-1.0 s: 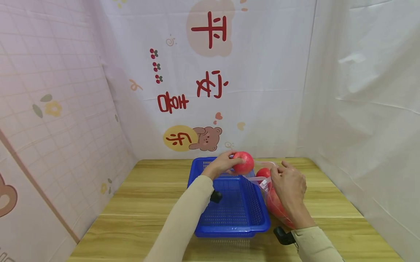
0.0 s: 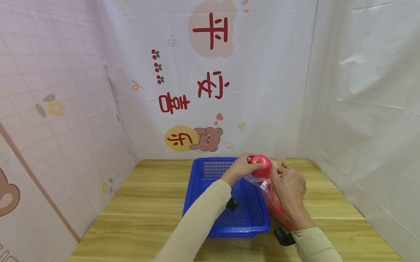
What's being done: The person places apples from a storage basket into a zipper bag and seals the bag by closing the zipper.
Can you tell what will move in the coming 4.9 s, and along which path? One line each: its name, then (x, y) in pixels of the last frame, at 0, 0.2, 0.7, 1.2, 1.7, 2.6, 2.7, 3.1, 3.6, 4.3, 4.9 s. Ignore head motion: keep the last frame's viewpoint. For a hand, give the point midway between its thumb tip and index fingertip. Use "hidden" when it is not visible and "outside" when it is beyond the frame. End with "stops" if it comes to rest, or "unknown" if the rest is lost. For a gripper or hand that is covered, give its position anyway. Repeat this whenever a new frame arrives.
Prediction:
red apple: (261, 167) (263, 168) (277, 182) stops
clear zipper bag: (272, 194) (273, 195) (275, 193) (278, 194) (285, 194) (289, 187) (288, 186) (288, 184) (289, 180) (289, 179) (293, 180)
left hand: (262, 162) (265, 165) (250, 159) (250, 159) (256, 165) (265, 156) (264, 155) (261, 151) (257, 148) (268, 142) (317, 153)
right hand: (276, 167) (277, 168) (281, 168) (284, 171) (297, 172) (325, 169) (324, 175) (326, 170) unknown

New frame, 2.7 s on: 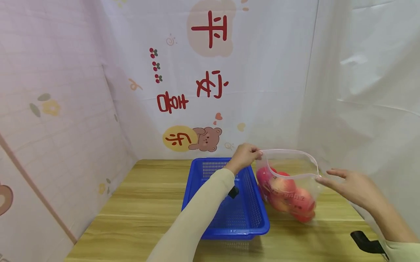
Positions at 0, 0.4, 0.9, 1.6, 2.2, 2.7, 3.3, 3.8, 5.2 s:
clear zipper bag: (288, 186) (288, 184) (289, 181) (289, 179) (293, 180) (295, 181) (297, 181) (292, 181) (290, 182)
left hand: (264, 155) (261, 151) (257, 148) (268, 141) (317, 153) (332, 158) (331, 160) (310, 156) (255, 152)

